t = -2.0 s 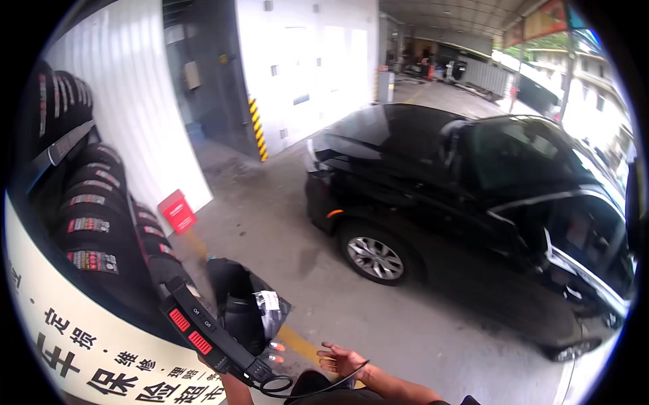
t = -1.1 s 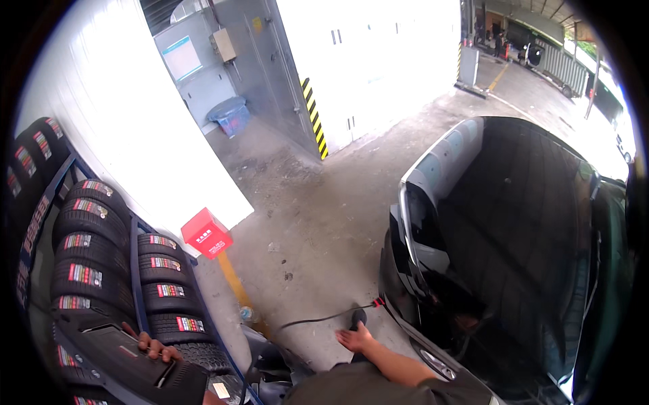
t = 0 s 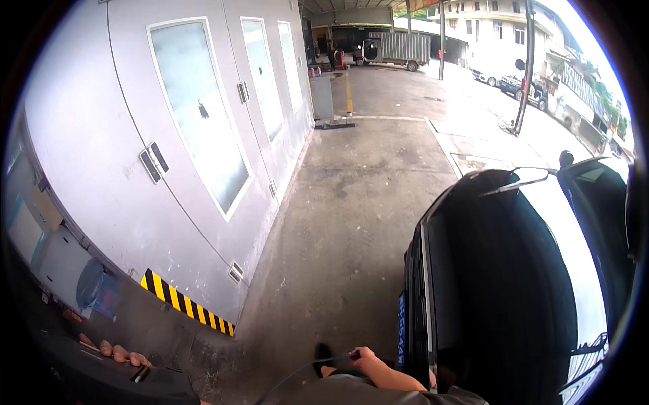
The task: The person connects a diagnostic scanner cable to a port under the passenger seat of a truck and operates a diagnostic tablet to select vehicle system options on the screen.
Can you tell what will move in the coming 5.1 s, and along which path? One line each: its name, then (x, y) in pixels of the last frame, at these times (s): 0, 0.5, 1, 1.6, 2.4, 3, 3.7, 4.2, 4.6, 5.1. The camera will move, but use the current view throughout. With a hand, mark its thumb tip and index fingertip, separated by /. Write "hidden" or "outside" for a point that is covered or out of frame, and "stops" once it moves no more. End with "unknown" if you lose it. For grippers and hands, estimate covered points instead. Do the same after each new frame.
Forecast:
red and black diagnostic scanner: hidden hidden (230, 98) (292, 69) (321, 54) hidden hidden hidden (352, 48) (350, 46)
black rugged diagnostic tablet: (112, 377) (148, 171) (237, 89) (292, 67) (320, 51) (339, 51) hidden hidden (352, 47) (349, 45)
black cable with red OBD plug: (353, 355) (374, 288) (398, 237) (381, 136) (393, 132) (384, 105) (386, 90) (384, 85) (387, 81) (371, 63)
left hand: (93, 380)/(76, 347) (162, 187)/(146, 184) (244, 99)/(228, 101) (298, 68)/(286, 69) (327, 55)/(318, 55) (340, 52)/(335, 51) (358, 50)/(355, 49) (357, 51)/(353, 50) (354, 48)/(351, 48) (352, 46)/(348, 46)
right hand: (356, 346)/(356, 347) (378, 279)/(380, 278) (398, 231)/(394, 233) (380, 135)/(377, 139) (392, 130)/(389, 131) (382, 105)/(381, 105) (385, 90)/(384, 90) (382, 85)/(381, 85) (386, 81)/(385, 81) (369, 64)/(369, 65)

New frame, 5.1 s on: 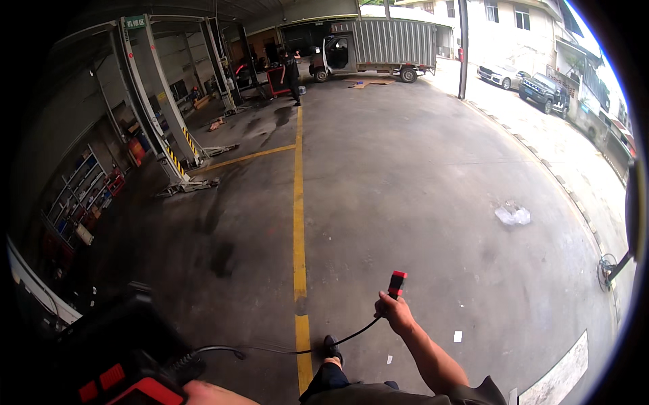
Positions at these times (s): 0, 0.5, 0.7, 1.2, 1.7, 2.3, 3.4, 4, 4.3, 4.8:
red and black diagnostic scanner: (130, 387) (201, 175) (236, 137) (269, 92) (288, 75) (304, 69) (328, 78) (329, 71) stops
black rugged diagnostic tablet: (117, 334) (184, 147) (226, 119) (259, 84) (283, 68) (314, 68) (331, 79) (331, 73) stops
black cable with red OBD plug: (396, 285) (369, 207) (380, 184) (337, 119) (365, 102) (343, 70) (338, 78) (337, 74) stops
left hand: (156, 395)/(130, 376) (203, 169)/(184, 173) (230, 130)/(213, 133) (267, 88)/(255, 88) (283, 69)/(277, 69) (301, 70)/(303, 72) (326, 76)/(326, 79) (327, 70)/(328, 73) stops
right hand: (384, 293)/(386, 304) (363, 209)/(361, 219) (373, 187)/(372, 193) (334, 121)/(334, 128) (360, 103)/(359, 106) (340, 74)/(340, 75) (334, 78)/(335, 80) (334, 73)/(335, 76) (334, 72)/(335, 74) (334, 68)/(335, 70)

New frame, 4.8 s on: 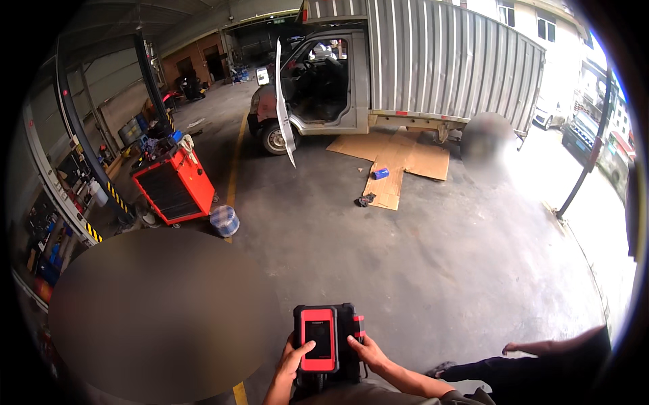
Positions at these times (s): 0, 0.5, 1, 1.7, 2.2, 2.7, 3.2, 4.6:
red and black diagnostic scanner: (318, 339) (374, 204) (357, 134) (337, 106) (323, 90) (314, 83) (308, 77) (304, 78)
black rugged diagnostic tablet: (333, 344) (379, 234) (361, 163) (342, 125) (326, 104) (319, 95) (311, 89) (310, 90)
black cable with red OBD plug: (359, 328) (405, 240) (380, 162) (357, 125) (338, 102) (330, 92) (320, 88) (316, 88)
left hand: (315, 342)/(313, 329) (370, 219)/(366, 216) (354, 150)/(349, 153) (336, 116)/(335, 121) (321, 100)/(318, 105) (312, 92)/(312, 96) (306, 85)/(302, 90) (307, 87)/(301, 91)
right hand: (351, 335)/(350, 333) (396, 238)/(393, 239) (375, 163)/(372, 168) (353, 123)/(352, 128) (335, 102)/(334, 105) (327, 93)/(326, 95) (319, 88)/(317, 91) (312, 89)/(313, 89)

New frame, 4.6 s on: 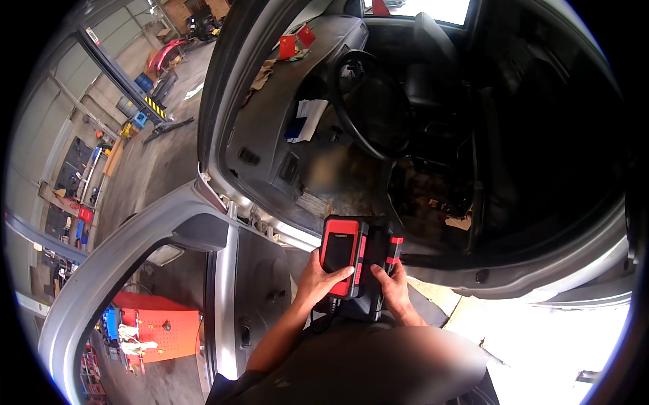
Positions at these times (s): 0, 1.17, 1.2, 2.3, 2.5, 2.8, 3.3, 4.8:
red and black diagnostic scanner: (342, 256) (269, 223) (271, 215) (260, 107) (259, 93) stops
black rugged diagnostic tablet: (365, 268) (394, 274) (394, 274) (369, 271) (364, 263) (352, 245) (349, 251) (369, 268)
black cable with red OBD plug: (393, 253) (434, 269) (435, 270) (415, 268) (413, 260) (403, 238) (403, 244) (415, 243)
left hand: (352, 269)/(329, 250) (279, 237)/(253, 206) (281, 230)/(255, 199) (270, 97)/(262, 86) (317, 151)/(309, 138) (310, 249)/(312, 246) (314, 276)/(322, 257) (353, 287)/(348, 283)
right hand: (375, 266)/(378, 254) (415, 277)/(422, 269) (415, 278)/(422, 270) (388, 280)/(397, 269) (384, 271)/(394, 258) (376, 253)/(383, 242) (389, 251)/(383, 249) (410, 243)/(389, 245)

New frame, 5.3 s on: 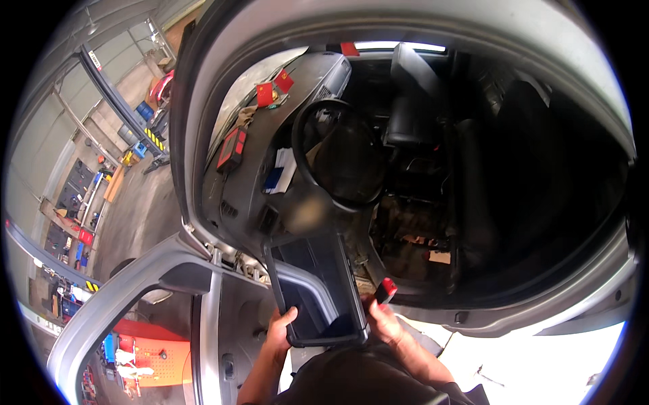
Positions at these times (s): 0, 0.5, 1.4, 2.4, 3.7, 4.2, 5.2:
red and black diagnostic scanner: (231, 150) (231, 150) (231, 150) (231, 150) hidden hidden (292, 306)
black rugged diagnostic tablet: (315, 289) (340, 277) (292, 125) (248, 151) hidden hidden (241, 142)
black cable with red OBD plug: (384, 292) (404, 289) (384, 304) (381, 302) (265, 181) (282, 206) (322, 261)
left hand: (293, 309)/(297, 300) (314, 297)/(321, 291) (262, 124)/(269, 123) (217, 169)/(218, 173) (223, 172)/(231, 177) (216, 176)/(225, 178) (249, 328)/(260, 314)
right hand: (373, 302)/(357, 300) (388, 297)/(379, 290) (373, 303)/(362, 302) (365, 300)/(357, 305) (266, 146)/(268, 159) (267, 135)/(265, 138) (314, 268)/(301, 276)

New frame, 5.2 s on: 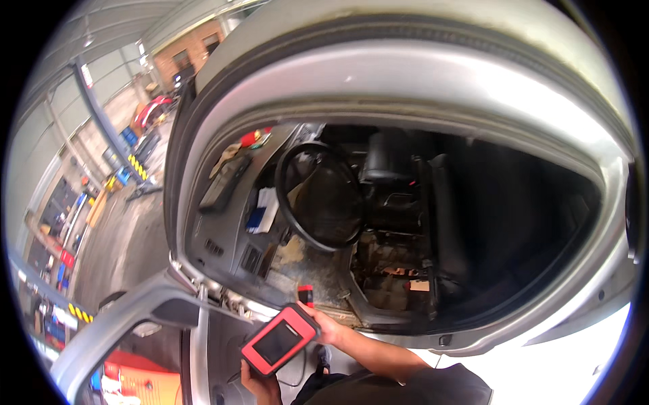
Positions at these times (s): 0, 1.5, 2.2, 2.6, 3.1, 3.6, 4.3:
red and black diagnostic scanner: (280, 340) hidden outside outside (145, 345) (138, 272) (157, 206)
black cable with red OBD plug: (305, 297) outside outside outside (153, 331) (149, 263) (164, 196)
right hand: (298, 304)/(286, 312) outside outside outside (148, 333)/(154, 337) (145, 266)/(146, 270) (159, 199)/(164, 201)

